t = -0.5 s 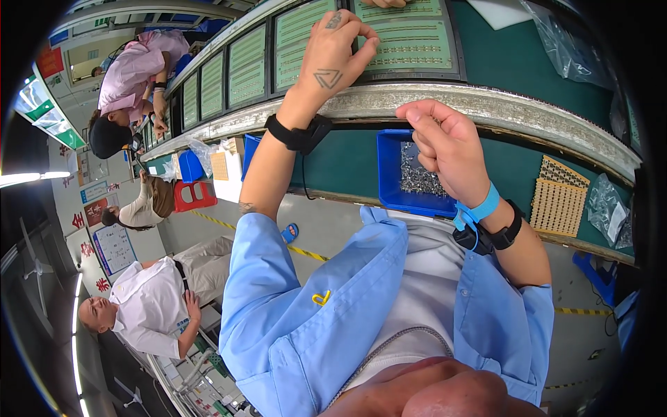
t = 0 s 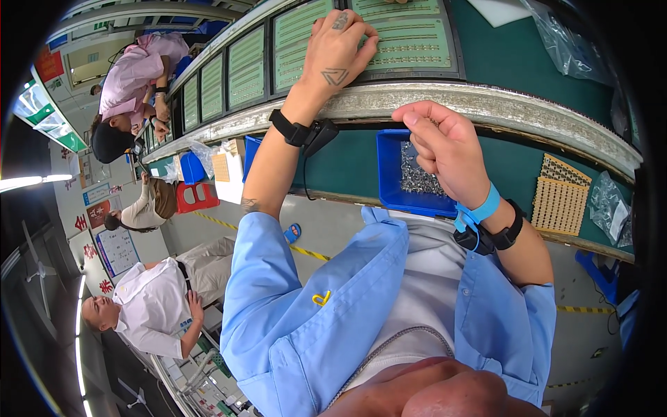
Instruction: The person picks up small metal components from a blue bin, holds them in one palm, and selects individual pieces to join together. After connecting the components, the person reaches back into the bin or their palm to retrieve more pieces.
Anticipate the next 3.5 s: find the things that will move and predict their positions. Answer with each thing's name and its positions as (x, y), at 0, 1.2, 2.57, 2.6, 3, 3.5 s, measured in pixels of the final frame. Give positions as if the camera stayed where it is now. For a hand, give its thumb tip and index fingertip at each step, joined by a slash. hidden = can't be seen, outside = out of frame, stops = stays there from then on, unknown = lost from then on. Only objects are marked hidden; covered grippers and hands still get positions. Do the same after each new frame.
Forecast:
handful of small metal components: hidden (433, 122) (425, 150) (425, 151) (421, 147) (430, 136)
single small metal component: hidden hidden (421, 129) (423, 130) (409, 123) (394, 128)
left hand: (376, 39)/(374, 34) (388, 98)/(388, 93) (406, 136)/(412, 131) (408, 138)/(414, 132) (396, 127)/(398, 119) (389, 132)/(390, 137)
right hand: (406, 112)/(392, 117) (458, 83)/(408, 89) (424, 98)/(399, 125) (424, 98)/(400, 126) (415, 109)/(402, 134) (401, 135)/(394, 125)

